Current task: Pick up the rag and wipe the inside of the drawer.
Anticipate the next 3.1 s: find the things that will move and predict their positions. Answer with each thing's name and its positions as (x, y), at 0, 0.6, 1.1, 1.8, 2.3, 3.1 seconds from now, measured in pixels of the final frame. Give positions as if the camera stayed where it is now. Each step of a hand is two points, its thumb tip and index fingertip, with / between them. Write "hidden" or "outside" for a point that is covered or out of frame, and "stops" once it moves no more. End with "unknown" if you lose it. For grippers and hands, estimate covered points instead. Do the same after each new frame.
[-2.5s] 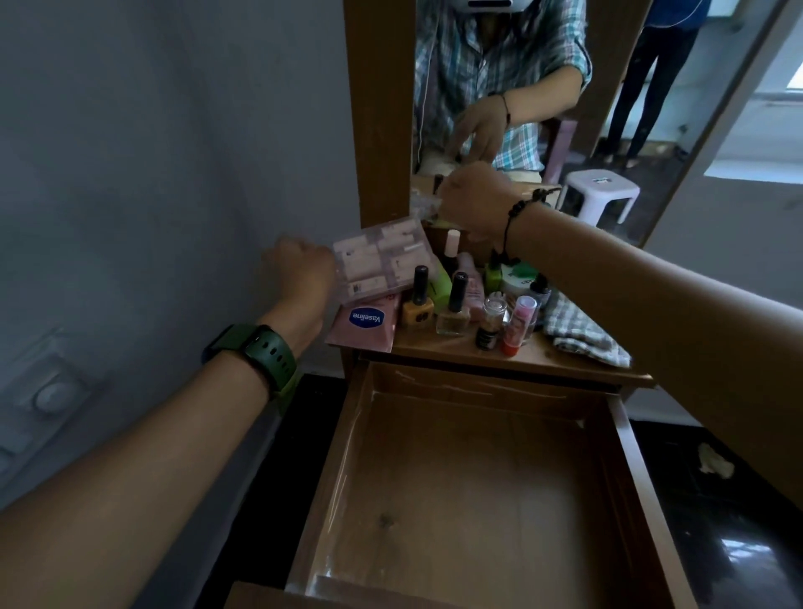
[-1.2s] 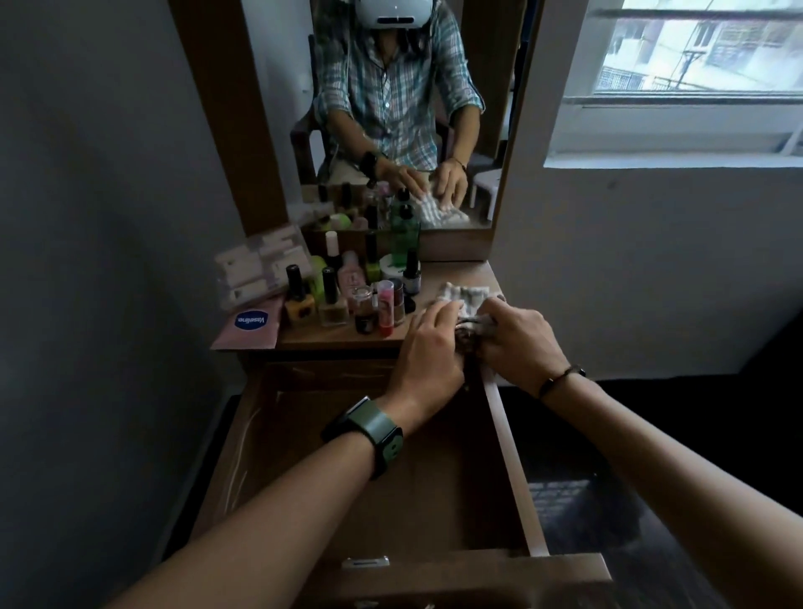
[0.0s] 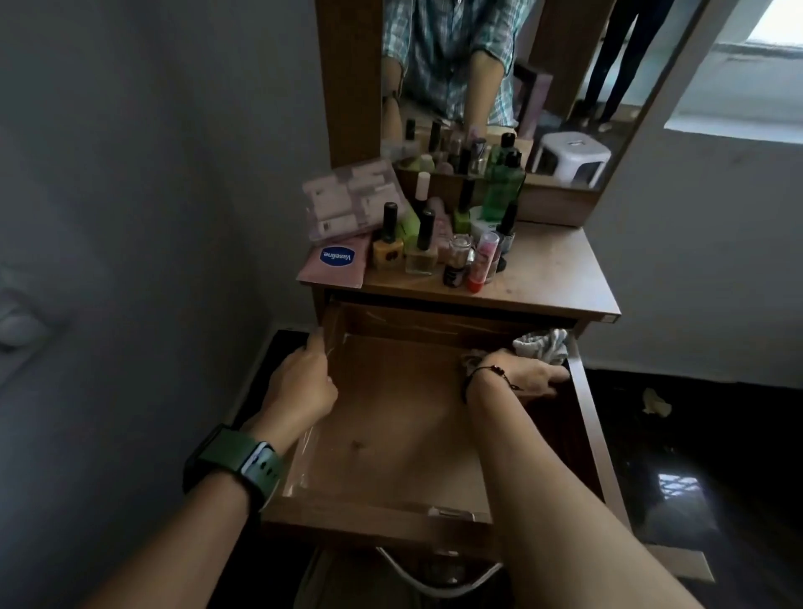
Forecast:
checked cloth rag: (533, 348) (394, 329) (455, 332) (419, 350) (351, 364) (340, 400)
left hand: (326, 373)/(319, 324) (323, 376)/(322, 318) (322, 379)/(323, 321) (321, 379)/(321, 320) (324, 379)/(323, 322) (305, 365)/(313, 327)
right hand: (508, 354)/(547, 365) (391, 325)/(414, 324) (443, 333)/(478, 335) (433, 349)/(439, 347) (350, 367)/(348, 347) (322, 412)/(323, 359)

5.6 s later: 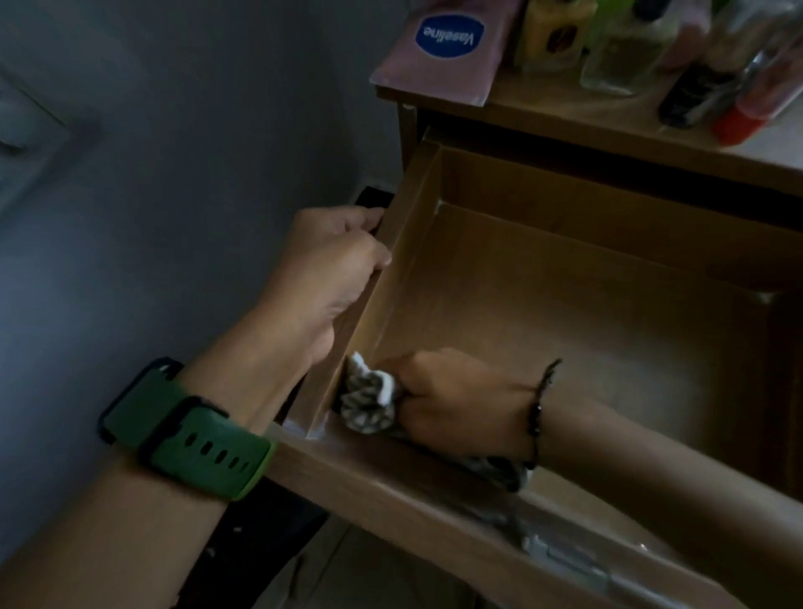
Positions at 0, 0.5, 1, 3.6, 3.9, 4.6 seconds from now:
checked cloth rag: (376, 402) hidden hidden hidden (730, 357) outside

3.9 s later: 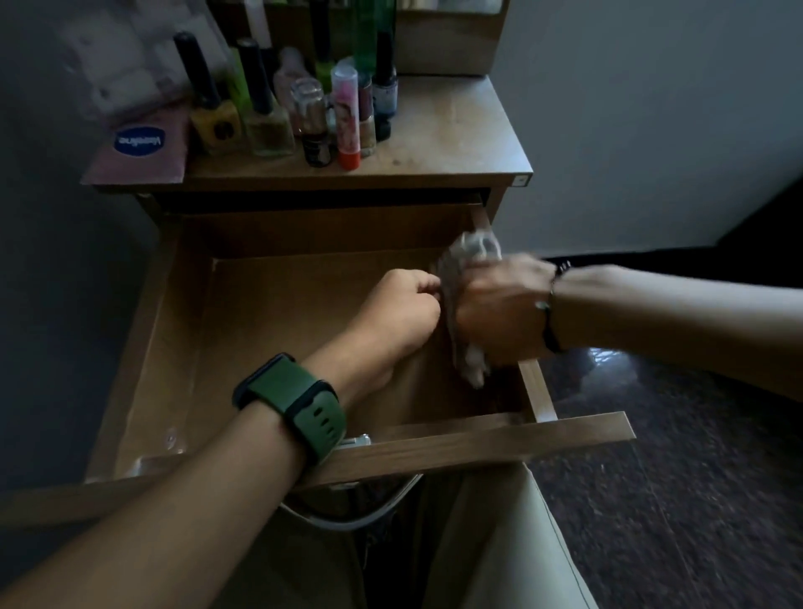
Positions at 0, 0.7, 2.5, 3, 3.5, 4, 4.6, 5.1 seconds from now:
checked cloth rag: (464, 295) (452, 219) hidden (216, 267) (316, 433) (417, 402) (283, 302) (392, 298)
left hand: (428, 313)/(460, 302) (406, 286)/(427, 269) (223, 305)/(225, 256) (214, 296)/(222, 254) (171, 282)/(194, 252) (202, 295)/(219, 274) (211, 296)/(223, 275) (226, 300)/(238, 282)
right hand: (506, 376)/(511, 363) (417, 286)/(429, 251) (274, 293)/(273, 281) (219, 276)/(224, 254) (275, 405)/(279, 403) (413, 409)/(410, 395) (259, 392)/(236, 343) (405, 298)/(384, 261)

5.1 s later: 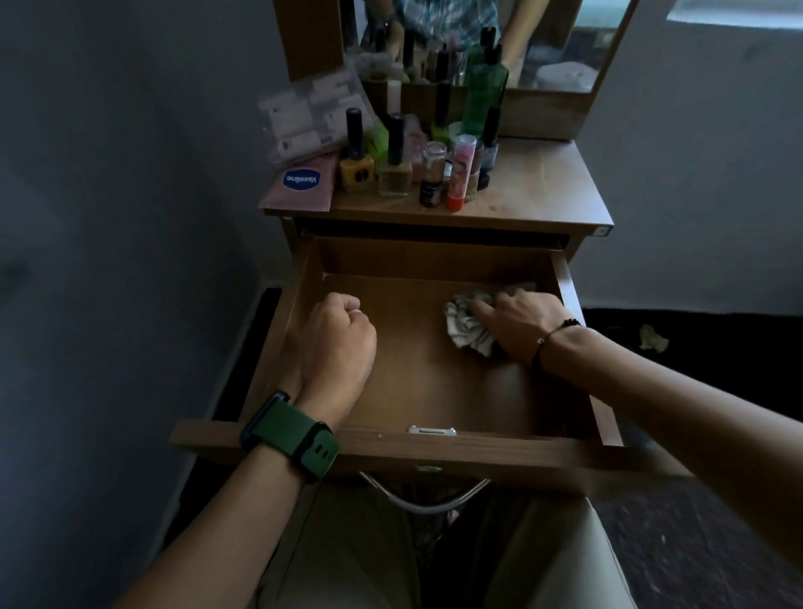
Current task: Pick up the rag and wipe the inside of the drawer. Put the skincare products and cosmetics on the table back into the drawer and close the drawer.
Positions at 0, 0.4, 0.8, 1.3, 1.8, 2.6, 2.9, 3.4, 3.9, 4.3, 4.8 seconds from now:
checked cloth rag: (472, 321) (496, 387) (499, 396) (501, 407) (357, 398) (470, 302) (456, 370) (608, 183) (524, 160) (543, 157) (558, 165)
left hand: (347, 303)/(353, 291) (344, 301)/(366, 305) (368, 298)/(382, 310) (391, 324)/(415, 337) (316, 294)/(344, 299) (339, 302)/(355, 284) (344, 312)/(359, 297) (352, 319)/(363, 309) (370, 310)/(381, 293) (376, 314)/(385, 293) (307, 172)/(326, 170)
right hand: (484, 322)/(467, 289) (510, 397)/(471, 402) unknown

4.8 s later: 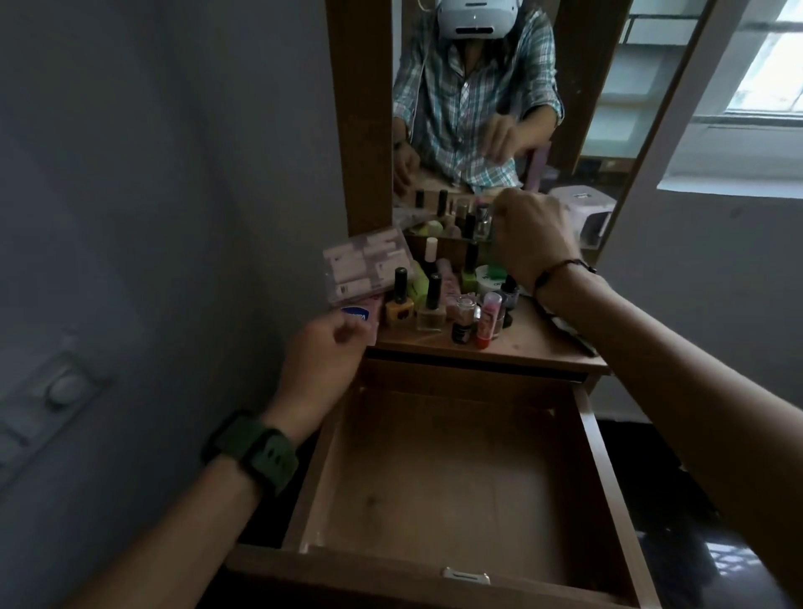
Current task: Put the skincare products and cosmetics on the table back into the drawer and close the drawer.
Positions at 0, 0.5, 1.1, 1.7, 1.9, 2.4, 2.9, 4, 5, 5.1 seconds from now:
clear plastic case of small tubes: (368, 264) (369, 262) (368, 240) (428, 369) (468, 448) (478, 481) (479, 521) stops
pink Vaseline tube: (359, 311) (359, 311) (359, 311) (359, 311) (359, 311) (359, 311) (359, 311) (359, 311) (357, 292) (355, 288)
left hand: (363, 326)/(379, 326) (327, 268)/(327, 263) (324, 256)/(330, 252) (380, 390)/(397, 348) (421, 444)/(430, 437) (431, 467)/(436, 465) (431, 490)/(426, 484) (438, 420)/(440, 388) (318, 329)/(321, 318) (315, 320)/(317, 311)
right hand: (510, 211)/(500, 212) (419, 243)/(421, 249) (411, 224)/(419, 226) (481, 369)/(486, 379) (519, 466)/(521, 464) (523, 487)/(523, 481) (529, 528)/(516, 472) (513, 465)/(518, 437) (373, 338)/(363, 320) (376, 329)/(362, 316)

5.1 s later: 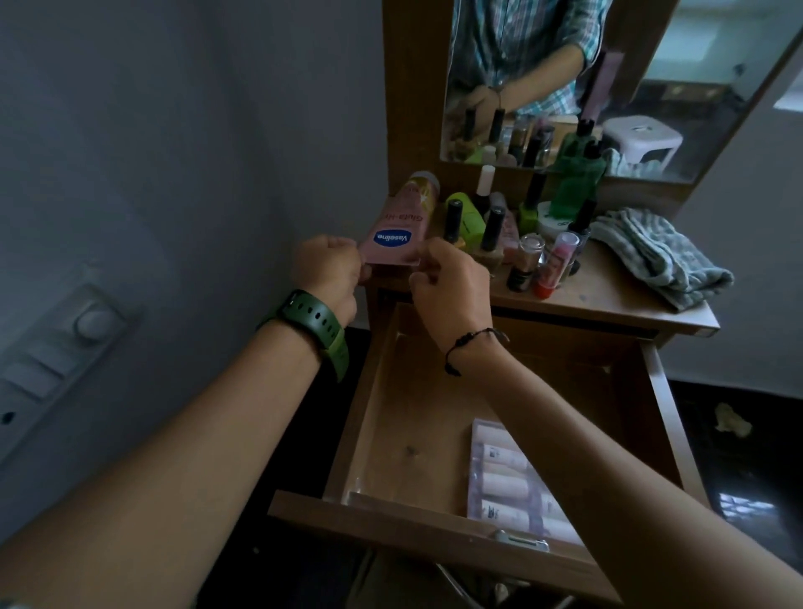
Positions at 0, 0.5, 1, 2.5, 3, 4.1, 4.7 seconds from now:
pink Vaseline tube: (401, 222) (396, 169) (428, 390) (419, 399) (417, 424) stops
yellow nail polish bottle: (450, 234) (450, 234) (450, 234) (450, 234) (451, 246) (444, 358) (455, 339)
clear nail polish bottle with black cap: (488, 249) (488, 249) (488, 249) (488, 249) (488, 255) (492, 354) (487, 346)
left hand: (352, 259)/(356, 248) (340, 220)/(358, 212) (409, 431)/(423, 414) (412, 410)/(404, 394) (444, 225)/(437, 201) (444, 343)/(456, 331) (450, 336)/(461, 309)
right hand: (424, 272)/(408, 256) (448, 208)/(438, 205) (459, 444)/(457, 452) (441, 412)/(425, 388) (535, 204)/(513, 206) (506, 329)/(494, 321) (504, 333)/(494, 320)

